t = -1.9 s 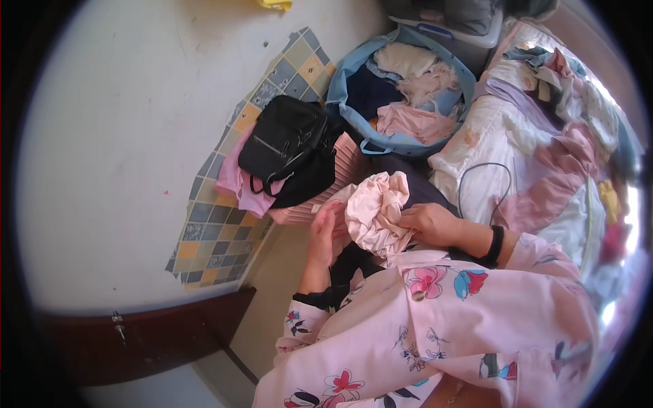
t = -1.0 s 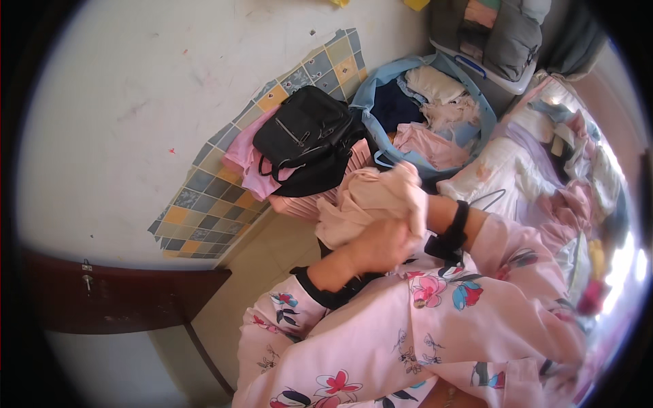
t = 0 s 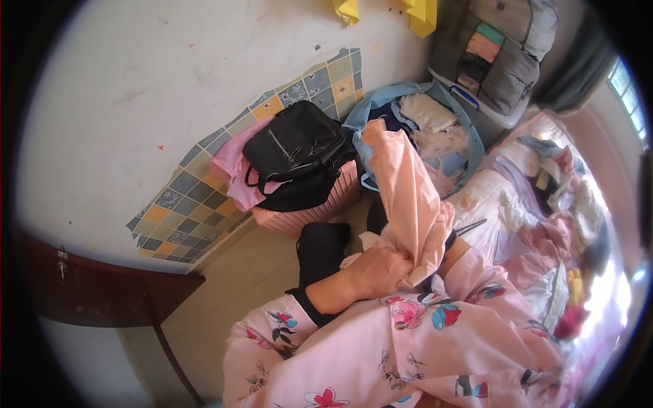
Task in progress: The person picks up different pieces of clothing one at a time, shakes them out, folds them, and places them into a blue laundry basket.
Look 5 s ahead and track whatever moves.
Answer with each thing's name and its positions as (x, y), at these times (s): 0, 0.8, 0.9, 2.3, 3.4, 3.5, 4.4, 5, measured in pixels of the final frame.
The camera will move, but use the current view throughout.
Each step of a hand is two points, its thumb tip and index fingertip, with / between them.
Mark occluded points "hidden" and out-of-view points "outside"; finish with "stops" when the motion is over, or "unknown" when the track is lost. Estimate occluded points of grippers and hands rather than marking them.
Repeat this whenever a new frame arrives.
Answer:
light pink shorts: (410, 204) (405, 190) (402, 192) (341, 198) (336, 216) (343, 221) (378, 175) (387, 208)
left hand: (402, 279)/(406, 270) (410, 248)/(409, 215) (408, 243)/(408, 214) (237, 208)/(252, 201) (339, 213)/(346, 212) (392, 248)/(384, 243) (371, 195)/(351, 164) (388, 272)/(395, 253)
right hand: (376, 175)/(365, 156) (385, 199)/(369, 180) (386, 200)/(370, 181) (466, 140)/(452, 133) (352, 224)/(339, 218) (364, 240)/(347, 207) (398, 210)/(372, 180) (373, 207)/(353, 188)

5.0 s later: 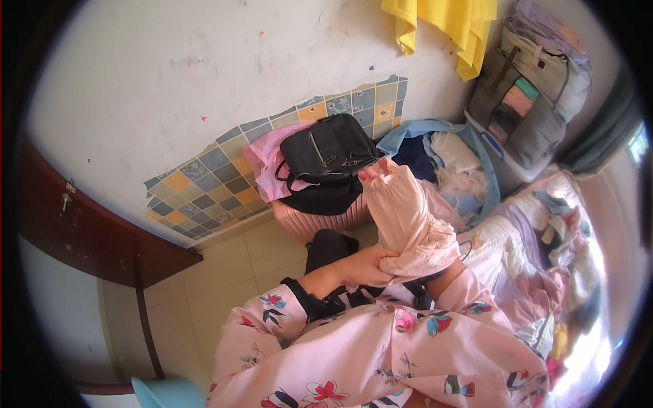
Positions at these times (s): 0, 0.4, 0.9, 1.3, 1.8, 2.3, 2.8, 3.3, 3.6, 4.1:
light pink shorts: (410, 222) (366, 215) (350, 198) (350, 197) (367, 228) (372, 231) (369, 240) (364, 242) (367, 243) (370, 243)
left hand: (397, 281)/(406, 267) (294, 178)/(306, 176) (290, 155)/(307, 150) (349, 175)/(364, 161) (344, 224)/(343, 215) (338, 250)/(340, 234) (371, 245)/(373, 223) (360, 232)/(357, 221) (363, 235)/(361, 208) (364, 240)/(363, 211)
right hand: (400, 217)/(385, 198) (407, 215)/(406, 196) (454, 181)/(457, 173) (358, 210)/(358, 198) (400, 186)/(384, 191) (415, 186)/(413, 194) (385, 210)/(377, 211) (375, 216)/(376, 217) (375, 220)/(370, 215) (382, 215)/(372, 211)

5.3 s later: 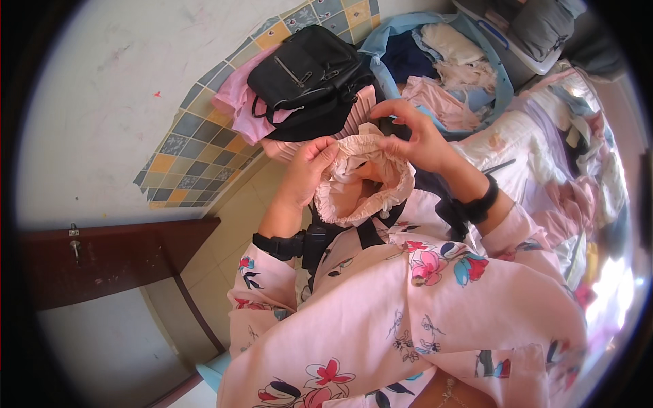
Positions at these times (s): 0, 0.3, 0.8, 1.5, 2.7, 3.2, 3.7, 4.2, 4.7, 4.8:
light pink shorts: (363, 180) (362, 181) (377, 170) (375, 173) (378, 173) (366, 150) (363, 145) (351, 158) (368, 157) (368, 155)
left hand: (336, 144)/(343, 151) (333, 146)/(341, 146) (340, 182)/(343, 155) (331, 162)/(328, 155) (332, 173)/(332, 163) (300, 157)/(304, 144) (302, 145)/(310, 133) (284, 131)/(291, 114) (327, 174)/(321, 162) (315, 170)/(309, 160)
right hand: (385, 135)/(379, 118) (381, 142)/(378, 137) (398, 110)/(390, 121) (397, 124)/(396, 139) (400, 137)/(393, 130) (424, 106)/(418, 97) (415, 106)/(409, 95) (411, 159)/(395, 139) (412, 139)/(411, 126) (419, 126)/(421, 112)

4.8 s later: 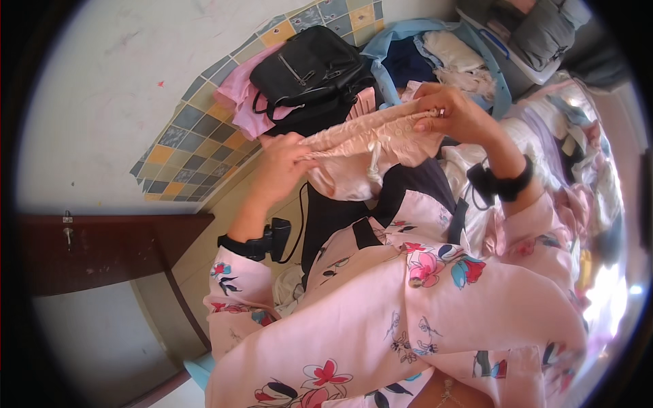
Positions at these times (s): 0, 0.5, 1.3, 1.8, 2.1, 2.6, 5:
light pink shorts: (367, 151) (360, 144) (354, 107) (349, 76) (362, 100) (354, 98) (347, 94)
left hand: (315, 165)/(309, 155) (302, 153)/(296, 145) (284, 93)/(282, 83) (281, 70)/(280, 47) (287, 100)/(302, 89) (266, 104)/(265, 100) (319, 79)/(300, 60)
right hand: (419, 124)/(421, 112) (429, 116)/(428, 102) (414, 53)/(414, 43) (405, 32)/(403, 27) (407, 54)/(393, 38) (436, 81)/(440, 65) (366, 115)/(353, 69)

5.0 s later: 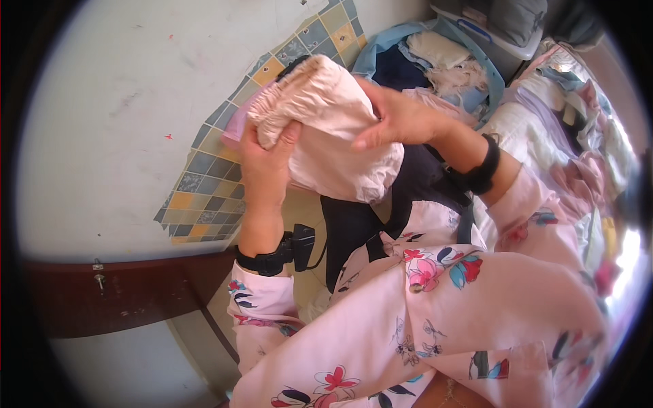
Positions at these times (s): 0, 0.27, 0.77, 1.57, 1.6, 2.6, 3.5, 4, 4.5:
light pink shorts: (329, 128) (300, 129) (332, 154) (415, 222) (416, 220) (442, 36) (462, 57) (468, 66) (480, 73)
left hand: (299, 121)/(281, 105) (245, 112)/(225, 94) (275, 115)/(265, 94) (378, 253)/(392, 240) (378, 252)/(392, 240) (342, 186)/(341, 183) (350, 180)/(358, 169) (353, 176)/(361, 163) (353, 176)/(361, 165)
right hand: (349, 143)/(331, 102) (396, 157)/(389, 147) (370, 247)/(349, 249) (449, 235)/(420, 185) (446, 235)/(420, 179) (443, 60)/(439, 60) (476, 60)/(478, 61) (479, 81)/(476, 83) (496, 84)/(505, 90)

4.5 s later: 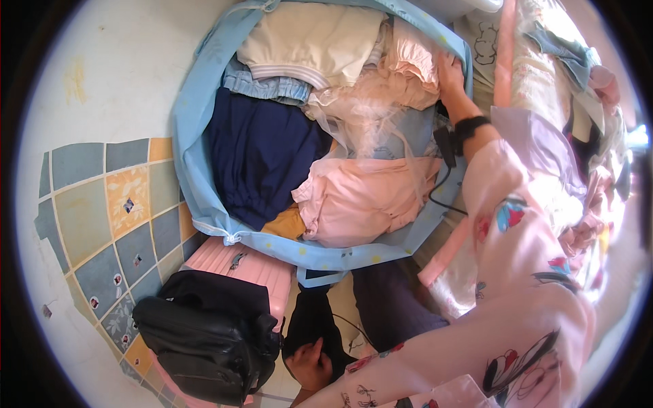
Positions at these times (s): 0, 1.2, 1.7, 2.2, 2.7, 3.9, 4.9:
light pink shorts: (412, 61) (394, 56) (399, 59) (407, 78) stops
white and pale yellow jacket: (583, 284) (583, 284) (583, 284) (583, 284) (583, 284) (603, 331) (413, 340)
left hand: (322, 356)/(320, 340) (327, 361)/(327, 347) (334, 361)/(333, 349) (340, 352)/(339, 343) (334, 346)/(328, 337) (337, 348)/(331, 338) (356, 407)/(355, 407)
right hand: (428, 54)/(439, 52) (391, 62)/(397, 46) (394, 93)/(396, 75) (351, 225)/(345, 206) (518, 258)/(520, 231) unknown

